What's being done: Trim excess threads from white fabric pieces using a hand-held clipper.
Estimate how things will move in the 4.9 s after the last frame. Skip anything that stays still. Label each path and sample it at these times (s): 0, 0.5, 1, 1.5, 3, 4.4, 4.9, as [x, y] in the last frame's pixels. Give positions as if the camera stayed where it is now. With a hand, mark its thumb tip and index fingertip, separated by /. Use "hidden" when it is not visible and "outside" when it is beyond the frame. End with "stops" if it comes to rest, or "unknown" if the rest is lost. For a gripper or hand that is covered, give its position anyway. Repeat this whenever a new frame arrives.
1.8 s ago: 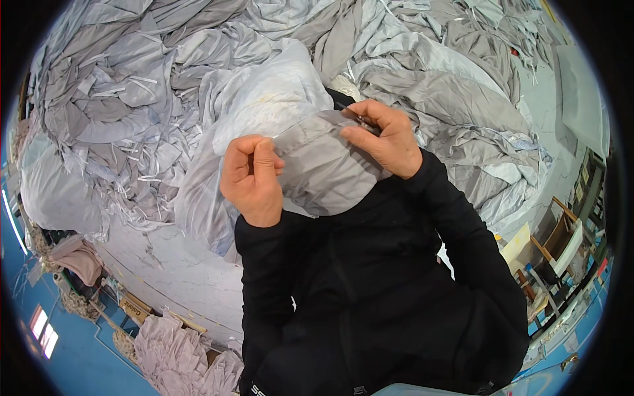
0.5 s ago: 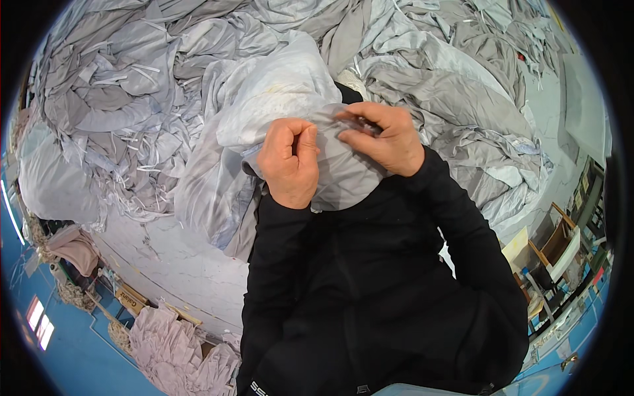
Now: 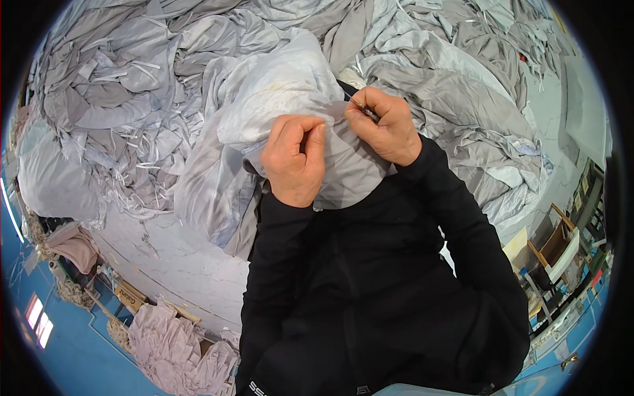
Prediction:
grey and pale blue fabric sheet: [287, 104] [292, 107] [325, 112] [298, 145] [264, 152] [267, 149] [280, 115]
black thread clipper: [367, 111] [447, 69] [406, 103] [347, 106] [326, 69] [343, 89] [478, 60]
left hand: [317, 126]/[316, 124] [316, 134]/[314, 126] [321, 132]/[311, 115] [268, 196]/[260, 198] [213, 222]/[206, 223] [185, 188]/[188, 192] [210, 161]/[201, 157]
right hand: [350, 116]/[354, 115] [427, 72]/[425, 71] [397, 106]/[388, 96] [340, 137]/[326, 112] [312, 82]/[320, 92] [326, 104]/[327, 97] unknown

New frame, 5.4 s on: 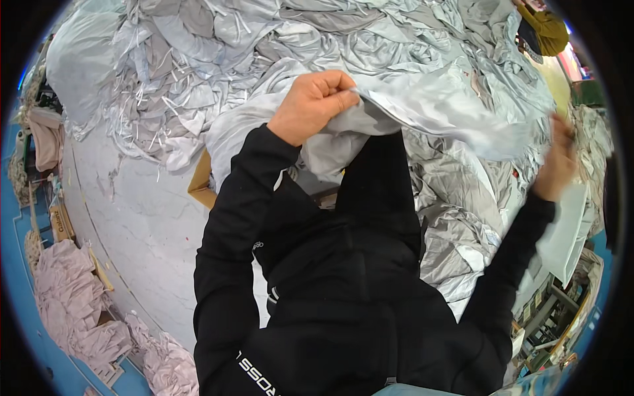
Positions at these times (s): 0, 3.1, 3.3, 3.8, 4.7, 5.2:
grey and pale blue fabric sheet: [362, 111] [315, 144] [309, 142] [336, 130] [314, 128] [304, 135]
black thread clipper: [567, 144] [484, 97] [399, 138] [321, 157] [317, 149] [297, 160]
left hand: [349, 97]/[348, 100] [220, 182]/[213, 199] [227, 178]/[220, 163] [293, 164]/[291, 158] [279, 154]/[280, 158] [280, 159]/[277, 162]
right hand: [550, 121]/[549, 107] [476, 99]/[479, 100] [383, 129]/[381, 122] [322, 165]/[316, 151] [318, 157]/[313, 142] [302, 167]/[301, 151]

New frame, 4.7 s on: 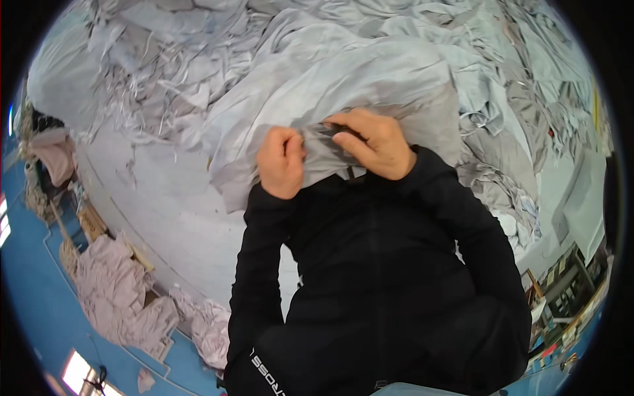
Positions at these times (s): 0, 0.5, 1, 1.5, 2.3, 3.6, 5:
grey and pale blue fabric sheet: [332, 101] [320, 110] [318, 111] [317, 112] [309, 127] [390, 97] [347, 82]
black thread clipper: [339, 129] [315, 144] [315, 146] [314, 145] [337, 114] [552, 109] [446, 96]
left hand: [294, 135]/[296, 140] [295, 140]/[293, 145] [297, 140]/[294, 143] [297, 139]/[293, 143] [177, 206]/[178, 207] [372, 109]/[371, 105] [387, 89]/[387, 91]
right hand: [340, 138]/[332, 120] [323, 150]/[319, 134] [325, 152]/[320, 135] [324, 150]/[320, 136] [335, 126]/[338, 110] [534, 100]/[534, 99] [435, 93]/[437, 85]

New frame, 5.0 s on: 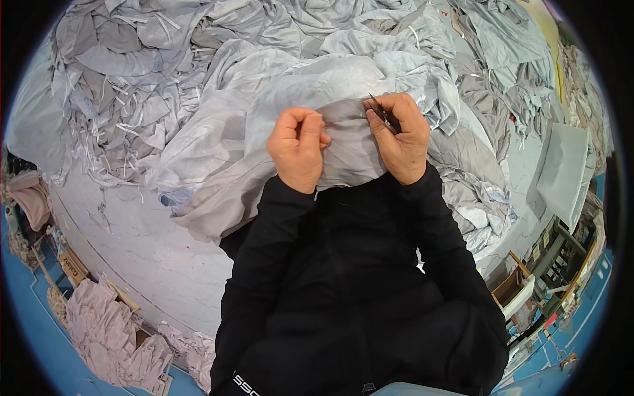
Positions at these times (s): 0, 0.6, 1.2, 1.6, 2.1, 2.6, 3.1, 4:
grey and pale blue fabric sheet: [277, 119] [276, 119] [271, 125] [267, 117] [267, 128] [267, 128] [266, 130] [262, 133]
black thread clipper: [383, 114] [380, 112] [380, 112] [381, 112] [377, 128] [367, 124] [364, 119] [344, 125]
left hand: [320, 118]/[320, 120] [329, 118]/[330, 116] [334, 122]/[331, 108] [302, 125]/[304, 125] [330, 123]/[330, 112] [323, 125]/[321, 121] [328, 123]/[324, 122] [326, 126]/[321, 130]
right hand: [371, 113]/[372, 104] [368, 110]/[369, 104] [366, 110]/[368, 103] [366, 109]/[367, 103] [361, 124]/[365, 108] [359, 132]/[355, 109] [360, 128]/[356, 104] [357, 138]/[345, 113]

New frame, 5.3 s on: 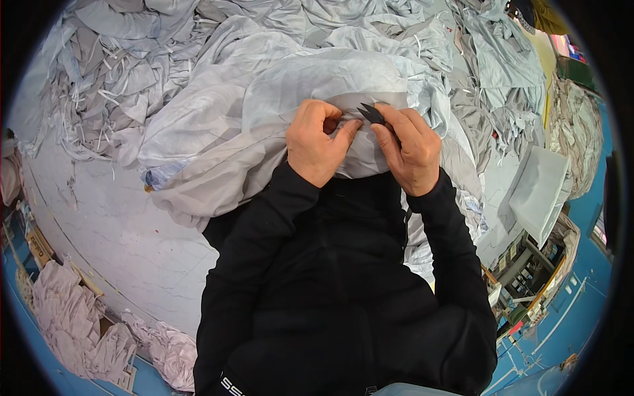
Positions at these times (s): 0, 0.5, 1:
black thread clipper: [372, 114] [360, 119] [344, 121]
left hand: [353, 123]/[337, 116] [331, 110]/[331, 113] [326, 115]/[324, 118]
right hand: [379, 125]/[381, 104] [369, 130]/[367, 108] [356, 132]/[353, 113]

